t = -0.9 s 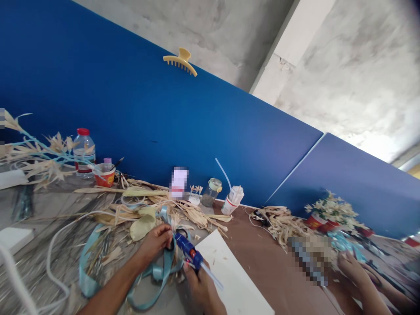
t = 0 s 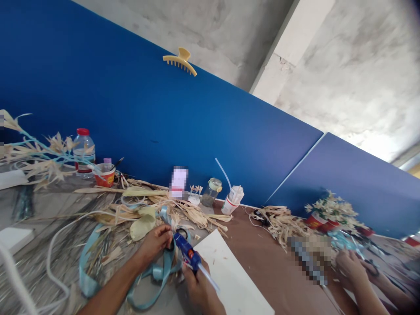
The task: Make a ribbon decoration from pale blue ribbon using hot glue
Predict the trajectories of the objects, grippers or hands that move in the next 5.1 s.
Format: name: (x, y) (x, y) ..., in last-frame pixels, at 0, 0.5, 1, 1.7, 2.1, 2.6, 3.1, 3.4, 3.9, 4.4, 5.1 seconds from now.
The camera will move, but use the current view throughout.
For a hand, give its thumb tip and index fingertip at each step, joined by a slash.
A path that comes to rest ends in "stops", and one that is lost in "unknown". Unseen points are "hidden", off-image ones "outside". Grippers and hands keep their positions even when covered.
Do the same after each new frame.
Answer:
blue hot glue gun: (188, 251) (182, 253) (201, 249) (211, 242) (208, 243) (214, 262) (222, 262) stops
small pale husk flower piece: (173, 227) (173, 228) (172, 227) (172, 226) (170, 226) (169, 226) (175, 234) (178, 243) (179, 243) (179, 244) (181, 256)
left hand: (176, 231)/(173, 235) (175, 231)/(172, 235) (175, 230)/(171, 234) (174, 227)/(173, 234) (174, 228)/(170, 233) (173, 229)/(169, 235) (178, 238)/(174, 244) (180, 246)/(179, 252) (180, 248)/(178, 254) (179, 249)/(178, 254) (179, 263)/(177, 266)
right hand: (185, 264)/(182, 261) (181, 265)/(181, 262) (195, 262)/(194, 253) (205, 253)/(201, 248) (206, 252)/(207, 247) (218, 273)/(219, 266) (193, 237)/(190, 239) (181, 237)/(176, 238) (180, 244)/(180, 244) (183, 237)/(179, 240) (187, 244)/(182, 250)

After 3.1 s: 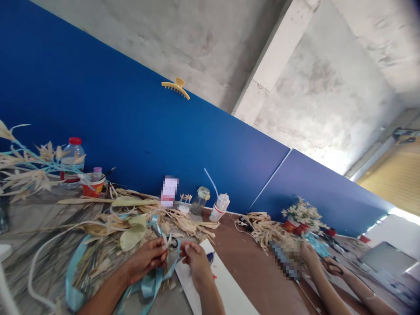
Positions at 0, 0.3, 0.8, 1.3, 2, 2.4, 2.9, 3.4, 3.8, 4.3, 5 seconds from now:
small pale husk flower piece: (168, 241) (170, 249) (172, 249) (171, 250) (173, 261) (174, 259) (173, 258) (173, 254) (174, 247) (172, 244) (174, 239)
left hand: (170, 244)/(166, 251) (173, 251)/(171, 258) (172, 253)/(170, 260) (172, 254)/(170, 260) (171, 268)/(169, 272) (172, 264)/(170, 270) (172, 264)/(169, 267) (172, 264)/(170, 266) (168, 257)/(170, 259) (169, 248)/(168, 257) (173, 244)/(170, 249)
right hand: (185, 243)/(182, 245) (173, 243)/(168, 245) (173, 250)/(173, 250) (175, 243)/(171, 246) (179, 248)/(174, 256) (176, 248)/(175, 250) (178, 249)/(175, 252) (179, 246)/(172, 244) (180, 241)/(173, 237) (180, 243)/(173, 238) (185, 238)/(180, 232)

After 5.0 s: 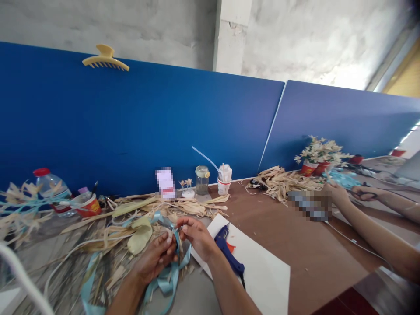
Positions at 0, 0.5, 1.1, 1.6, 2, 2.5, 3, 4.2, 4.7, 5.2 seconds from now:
small pale husk flower piece: (174, 232) (171, 229) (170, 231) (169, 232) (172, 233) (172, 232) (174, 230) (171, 232) (163, 228) (161, 228)
right hand: (182, 228)/(178, 223) (174, 234)/(176, 234) (177, 233)/(175, 230) (172, 236)/(169, 235) (171, 239)/(174, 238) (171, 235)/(175, 238) unknown

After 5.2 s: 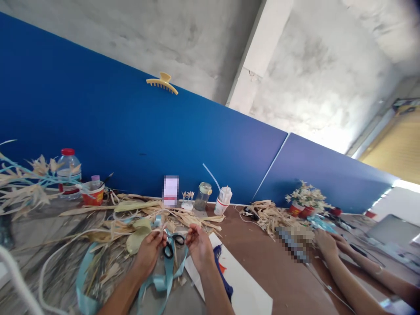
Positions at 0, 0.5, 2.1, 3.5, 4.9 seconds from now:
small pale husk flower piece: (164, 232) (163, 231) (159, 231) stops
black-handled scissors: (171, 242) (171, 242) (171, 242) (171, 240) (188, 228)
right hand: (198, 226)/(193, 226) (195, 233)/(195, 228) (194, 227)/(193, 225) (184, 235)/(179, 234) (187, 235)/(182, 227)

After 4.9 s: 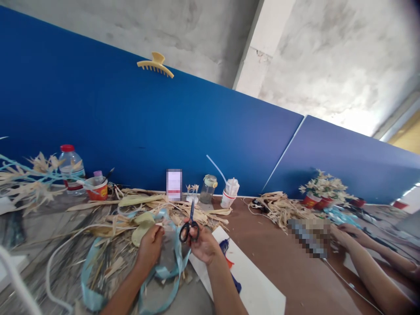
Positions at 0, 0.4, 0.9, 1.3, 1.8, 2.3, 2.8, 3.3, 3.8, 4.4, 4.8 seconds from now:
black-handled scissors: (190, 224) (188, 235) (182, 241) (181, 241) (181, 241) (181, 241) (181, 241) (186, 249) stops
left hand: (163, 228)/(164, 235) (162, 227)/(162, 235) (156, 226)/(156, 235) (156, 227)/(159, 234) (155, 228)/(160, 229) (154, 227)/(161, 227) (155, 227)/(161, 225) (157, 227)/(163, 229) (161, 229)/(168, 226) (161, 231)/(169, 229) (161, 231)/(168, 232)
right hand: (189, 230)/(185, 222) (181, 235)/(180, 231) (181, 250)/(177, 247) (182, 252)/(178, 250) (183, 254)/(178, 252) (181, 254)/(177, 252) (180, 253)/(178, 251) (190, 260)/(183, 258) (193, 258)/(186, 259) stops

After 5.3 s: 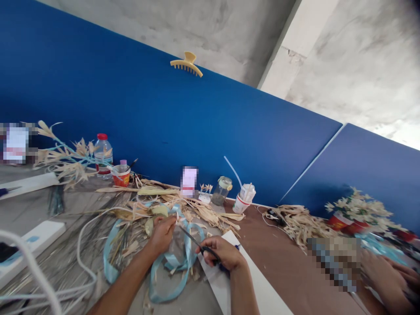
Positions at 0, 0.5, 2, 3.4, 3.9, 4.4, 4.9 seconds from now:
small pale husk flower piece: (177, 219) (177, 219) (177, 219) (174, 216) (172, 213) (170, 212) (168, 211)
black-handled scissors: (199, 245) (200, 245) (199, 245) (196, 230) (193, 231) (194, 229) hidden
left hand: (173, 224)/(179, 226) (173, 223)/(179, 227) (174, 224)/(178, 229) (175, 218)/(176, 217) (176, 215)/(173, 217) (172, 211)/(172, 214) (171, 211)/(171, 214)
right hand: (204, 258)/(197, 254) (204, 257)/(197, 253) (204, 258)/(197, 255) (198, 238)/(199, 222) (197, 234)/(197, 233) (195, 234)/(197, 230) (196, 243)/(194, 241)

